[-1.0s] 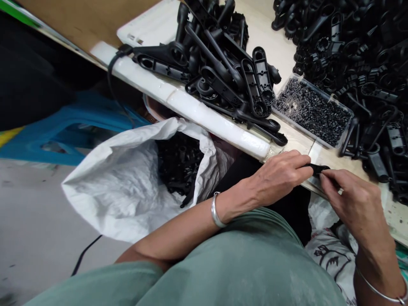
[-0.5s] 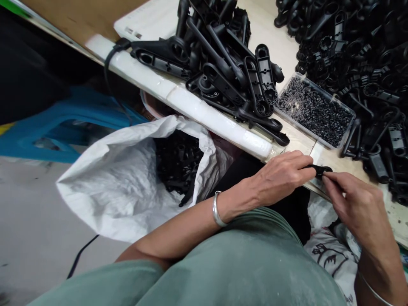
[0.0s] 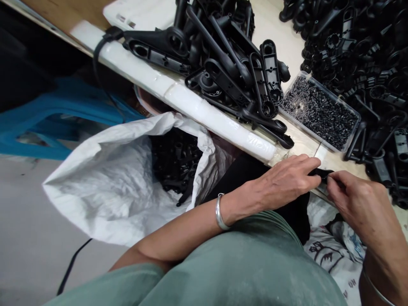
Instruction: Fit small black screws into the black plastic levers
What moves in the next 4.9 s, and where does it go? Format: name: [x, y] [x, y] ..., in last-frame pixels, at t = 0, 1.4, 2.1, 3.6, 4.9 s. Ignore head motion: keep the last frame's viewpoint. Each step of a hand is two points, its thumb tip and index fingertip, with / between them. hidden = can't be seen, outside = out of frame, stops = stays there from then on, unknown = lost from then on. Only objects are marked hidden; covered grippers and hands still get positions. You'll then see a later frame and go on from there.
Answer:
black plastic lever: [320, 174] [320, 173] [319, 171] [318, 154] [313, 155]
left hand: [314, 180]/[308, 184] [317, 184]/[315, 182] [315, 176]/[314, 179] [326, 171]/[316, 173] [345, 204]/[328, 185]
right hand: [330, 178]/[329, 188] [329, 179]/[328, 190] [323, 174]/[326, 183] [334, 182]/[330, 179] [334, 194]/[331, 195]

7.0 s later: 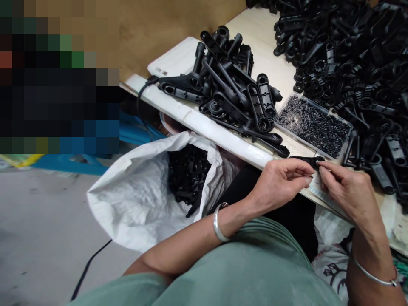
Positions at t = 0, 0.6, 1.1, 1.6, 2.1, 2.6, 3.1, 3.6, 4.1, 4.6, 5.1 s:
black plastic lever: [307, 162] [314, 161] [314, 163] [317, 164] [318, 164] [318, 164] [318, 164] [318, 164] [318, 164] [318, 164] [324, 164]
small black screw: [318, 165] hidden hidden hidden [327, 171] [324, 179] [320, 189] [317, 188] [317, 187] [318, 187] [330, 185]
left hand: [313, 182]/[315, 179] [309, 175]/[314, 171] [308, 175]/[313, 171] [308, 173]/[314, 169] [311, 178]/[313, 173] [322, 190]/[319, 177] [321, 193]/[322, 177] [318, 190]/[321, 177] [315, 192]/[324, 175] [314, 190]/[321, 178] [320, 168]/[324, 161]
right hand: [322, 169]/[315, 164] [321, 170]/[316, 176] unknown

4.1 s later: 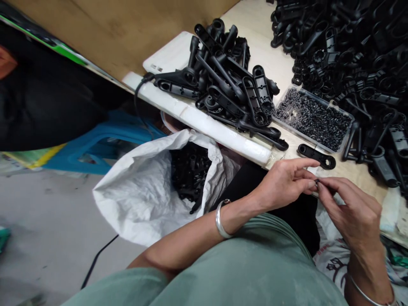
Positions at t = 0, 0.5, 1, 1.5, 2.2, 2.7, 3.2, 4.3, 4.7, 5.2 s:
black plastic lever: [316, 156] [316, 156] [323, 157] [324, 173] [318, 170] [305, 158] stops
small black screw: [317, 181] [318, 181] [331, 179] [341, 179] [342, 180] [341, 181] [341, 183] [332, 189] stops
left hand: [315, 186]/[324, 169] [314, 184]/[321, 172] [320, 161]/[324, 154] [314, 177]/[320, 169] [311, 172]/[318, 164] [330, 173]/[323, 176] [338, 184]/[339, 188] [334, 195]/[331, 191] [332, 195]/[329, 190] [330, 194]/[329, 191]
right hand: [321, 187]/[316, 184] [324, 182]/[321, 184] [331, 182]/[330, 182] [342, 183]/[341, 183] [342, 182]/[341, 182] [342, 182]/[340, 181] [343, 187]/[342, 186] [335, 193]/[333, 194] [332, 191]/[331, 192] [330, 193]/[329, 193]

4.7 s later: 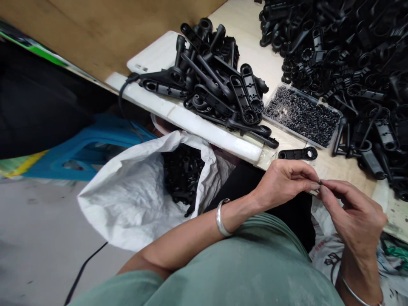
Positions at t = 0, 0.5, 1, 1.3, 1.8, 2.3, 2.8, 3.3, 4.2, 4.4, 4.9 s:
black plastic lever: [298, 154] [298, 154] [298, 154] [303, 153] [308, 171] [309, 169] [309, 169] [309, 169] [309, 169] [307, 168] [315, 170]
small black screw: [320, 183] [319, 183] [320, 181] [322, 179] [323, 179] [315, 172] hidden hidden hidden hidden hidden
left hand: [322, 189]/[319, 185] [320, 188]/[319, 185] [307, 181]/[313, 180] [296, 157]/[294, 158] [301, 175]/[299, 176] [300, 174]/[299, 176] [300, 174]/[300, 176] [300, 175]/[301, 175] [301, 175]/[300, 176] [300, 175]/[301, 173] [306, 178]/[307, 177]
right hand: [322, 186]/[321, 187] [321, 188]/[320, 188] [324, 183]/[321, 185] [325, 183]/[322, 184] [325, 183]/[322, 183] [319, 178]/[315, 176] [315, 176]/[313, 176] [315, 173]/[315, 176] [317, 173]/[317, 185] [322, 173]/[316, 176] [322, 177]/[329, 164]

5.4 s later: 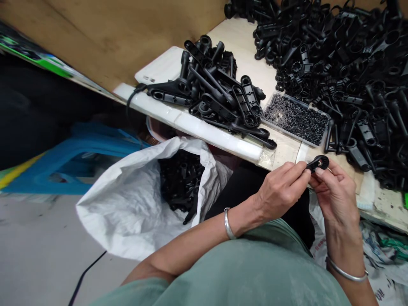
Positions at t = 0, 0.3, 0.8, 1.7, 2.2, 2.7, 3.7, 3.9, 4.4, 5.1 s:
black plastic lever: [315, 165] [313, 165] [311, 167] [328, 184] hidden hidden hidden hidden hidden hidden
black plastic lever: hidden hidden hidden hidden hidden hidden [277, 141] [284, 158] [272, 142] [260, 133]
black plastic lever: hidden hidden hidden hidden hidden hidden [305, 161] [305, 161] [298, 152] [305, 158]
left hand: [305, 179]/[310, 174] [307, 177]/[306, 180] [305, 178]/[308, 182] [314, 182]/[323, 184] [270, 152]/[275, 155] [257, 135]/[257, 141] [263, 134]/[271, 143] [267, 147]/[274, 158] [266, 133]/[271, 141] [293, 152]/[290, 160]
right hand: [315, 168]/[320, 159] [313, 166]/[316, 158] [312, 168]/[313, 159] [327, 188]/[321, 179] [359, 150]/[375, 139] [321, 158]/[327, 140] [316, 175]/[312, 165] [317, 175]/[313, 165] [313, 169]/[306, 163] [310, 125]/[306, 130]

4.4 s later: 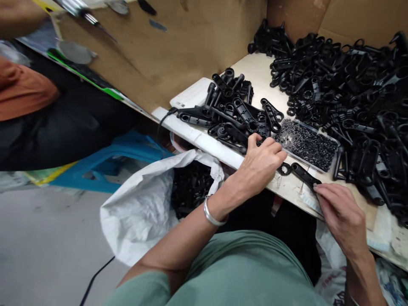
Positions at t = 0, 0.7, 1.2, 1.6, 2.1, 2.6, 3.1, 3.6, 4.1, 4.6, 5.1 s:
black plastic lever: [280, 167] [269, 157] [280, 165] stops
black plastic lever: [306, 177] [312, 184] stops
small black screw: hidden hidden hidden [330, 165] [330, 163] [320, 151] [318, 153] [315, 145] [303, 139] [339, 174] [345, 191]
small black screw: hidden hidden hidden hidden [303, 130] [319, 148] [316, 151] [315, 142] [301, 133] [328, 174] [334, 188]
left hand: [275, 156]/[280, 163] [301, 177]/[297, 185] [296, 136]/[295, 147] [294, 136]/[295, 145] [301, 132]/[305, 135] [324, 153]/[321, 147] [314, 153]/[319, 153] [314, 144]/[318, 146] [301, 133]/[303, 136] [331, 174]/[330, 173] [341, 191]/[337, 189]
right hand: [321, 197]/[314, 190] [319, 150]/[315, 153] [326, 151]/[322, 152] [331, 164]/[331, 160] [333, 161]/[331, 157] [321, 152]/[318, 153] [317, 153]/[317, 154] [313, 145]/[312, 151] [304, 141]/[301, 142] [340, 177]/[340, 170] [346, 193]/[343, 186]

